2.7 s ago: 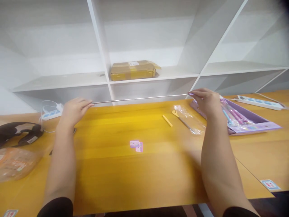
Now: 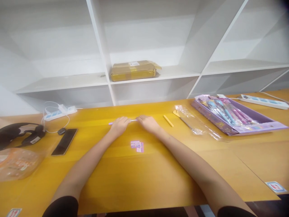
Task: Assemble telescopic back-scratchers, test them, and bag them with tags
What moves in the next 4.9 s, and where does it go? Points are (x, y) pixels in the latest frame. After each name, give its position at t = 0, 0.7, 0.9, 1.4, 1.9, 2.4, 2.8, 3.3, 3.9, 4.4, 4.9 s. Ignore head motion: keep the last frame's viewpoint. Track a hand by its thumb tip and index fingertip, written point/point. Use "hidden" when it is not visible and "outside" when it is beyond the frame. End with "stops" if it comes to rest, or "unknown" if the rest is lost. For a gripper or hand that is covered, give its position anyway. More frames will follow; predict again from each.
purple telescopic back-scratcher: (128, 121) (128, 119) (127, 118) (128, 114) (132, 105) (136, 105) (134, 107) (134, 107) (134, 107) (134, 107) (132, 116)
left hand: (129, 122)/(128, 123) (128, 119)/(127, 120) (128, 118)/(127, 119) (121, 115)/(121, 115) (94, 108)/(97, 108) (103, 108)/(104, 108) (103, 110)/(105, 109) (103, 110)/(104, 109) (102, 109)/(104, 108) (102, 109)/(103, 108) (124, 117)/(127, 119)
right hand: (138, 121)/(138, 121) (138, 119)/(138, 119) (139, 118)/(138, 117) (146, 113)/(143, 112) (182, 104)/(176, 101) (180, 103)/(177, 103) (180, 105)/(175, 104) (181, 108)/(176, 106) (178, 107)/(176, 108) (177, 107)/(176, 107) (151, 113)/(151, 114)

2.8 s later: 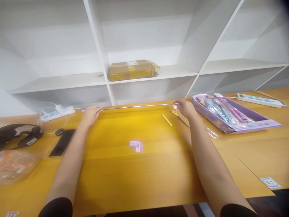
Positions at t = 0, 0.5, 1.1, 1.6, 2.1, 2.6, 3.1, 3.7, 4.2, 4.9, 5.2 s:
purple telescopic back-scratcher: (133, 107) (133, 106) (133, 107) (133, 106) (131, 116) (127, 120) (127, 120) (127, 121) (127, 120) (127, 114) (130, 107)
left hand: (102, 110)/(104, 109) (101, 110)/(103, 109) (100, 109)/(102, 108) (100, 109)/(102, 108) (123, 117)/(126, 119) (130, 119)/(129, 122) (130, 121)/(129, 122) (128, 121)/(128, 122) (128, 121)/(127, 122) (117, 114)/(118, 115) (93, 110)/(95, 110)
right hand: (178, 105)/(174, 104) (180, 107)/(174, 105) (177, 106)/(175, 107) (176, 107)/(174, 107) (150, 112)/(150, 114) (138, 118)/(139, 121) (139, 119)/(139, 121) (138, 119)/(138, 121) (139, 119)/(138, 120) (150, 112)/(149, 113) (178, 106)/(175, 107)

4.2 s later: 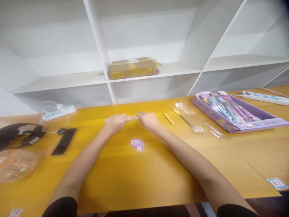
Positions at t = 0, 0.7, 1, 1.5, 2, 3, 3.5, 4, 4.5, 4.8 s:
purple telescopic back-scratcher: (127, 119) (128, 113) (131, 106) (135, 108) (135, 108) (135, 107) (136, 104) (128, 122) stops
left hand: (129, 119)/(128, 120) (117, 113)/(119, 114) (94, 109)/(95, 109) (101, 112)/(103, 111) (102, 111)/(103, 111) (102, 110)/(103, 109) (106, 109)/(107, 109) (130, 121)/(129, 124) (131, 123)/(128, 125) (131, 123)/(129, 125)
right hand: (140, 117)/(139, 119) (151, 110)/(150, 112) (180, 104)/(177, 105) (178, 106)/(176, 106) (179, 106)/(177, 106) (182, 104)/(179, 104) (182, 100)/(179, 99) (140, 119)/(137, 122) (138, 121)/(137, 123) (138, 121)/(138, 123)

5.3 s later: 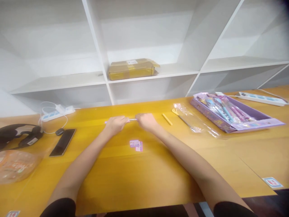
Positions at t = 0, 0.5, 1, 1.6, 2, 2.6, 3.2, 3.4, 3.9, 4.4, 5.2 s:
purple telescopic back-scratcher: (126, 121) (132, 106) (134, 106) (134, 106) (134, 106) (134, 106) (134, 106) (134, 106) (137, 107) (129, 126) (130, 127)
left hand: (128, 121)/(126, 122) (94, 111)/(95, 110) (98, 111)/(99, 111) (99, 111)/(100, 110) (98, 111)/(100, 110) (99, 111)/(100, 110) (99, 110)/(100, 109) (100, 111)/(101, 109) (101, 112)/(102, 110) (131, 126)/(132, 128) (132, 128)/(131, 129)
right hand: (137, 120)/(137, 121) (179, 105)/(177, 107) (180, 103)/(177, 104) (181, 103)/(179, 103) (181, 103)/(179, 104) (180, 102)/(178, 102) (182, 102)/(178, 101) (183, 102)/(179, 102) (186, 102)/(182, 101) (139, 123)/(136, 124) (142, 126)/(141, 125)

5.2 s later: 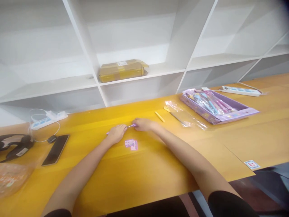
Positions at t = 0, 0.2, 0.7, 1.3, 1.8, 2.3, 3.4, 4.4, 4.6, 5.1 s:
purple telescopic back-scratcher: (125, 128) (125, 128) (126, 127) (129, 124) (125, 130) (123, 129) (138, 123) (137, 122) (136, 122) (126, 116)
clear plastic sleeve bag: (196, 122) (196, 122) (185, 118) (132, 100) (120, 123) (114, 122) (58, 115) (77, 119) stops
left hand: (126, 128)/(126, 130) (126, 129)/(126, 130) (124, 129)/(127, 127) (122, 123)/(130, 127) (124, 125)/(132, 128) (128, 123)/(131, 126) (98, 107)/(107, 107) (122, 120)/(124, 120) (121, 119)/(122, 118) (112, 114)/(113, 113)
right hand: (136, 126)/(135, 125) (163, 108)/(161, 107) unknown

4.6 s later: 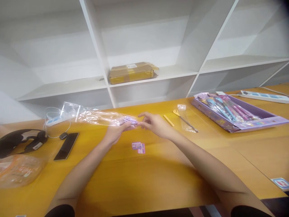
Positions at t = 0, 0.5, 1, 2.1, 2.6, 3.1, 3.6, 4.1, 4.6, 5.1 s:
purple telescopic back-scratcher: (145, 124) (135, 118) (134, 121) (127, 120) (116, 119) (117, 116) (118, 116) (125, 120) (129, 125) (129, 122)
clear plastic sleeve bag: (98, 116) (94, 118) (94, 120) (113, 120) (109, 118) (113, 114) (116, 115) (123, 118) (128, 124) (127, 120)
left hand: (131, 120)/(131, 120) (123, 115)/(123, 114) (128, 117)/(130, 117) (128, 117)/(132, 117) (127, 117)/(132, 118) (129, 119)/(132, 120) (124, 115)/(126, 116) (129, 119)/(131, 120) (133, 122)/(133, 125) (133, 121)/(133, 125)
right hand: (138, 122)/(140, 121) (141, 118)/(144, 125) (139, 121)/(150, 121) (140, 124)/(145, 118) (140, 125)/(144, 118) (137, 127)/(134, 121) (136, 132)/(133, 117) (136, 131)/(133, 130) (137, 132)/(135, 130) (136, 132)/(135, 129)

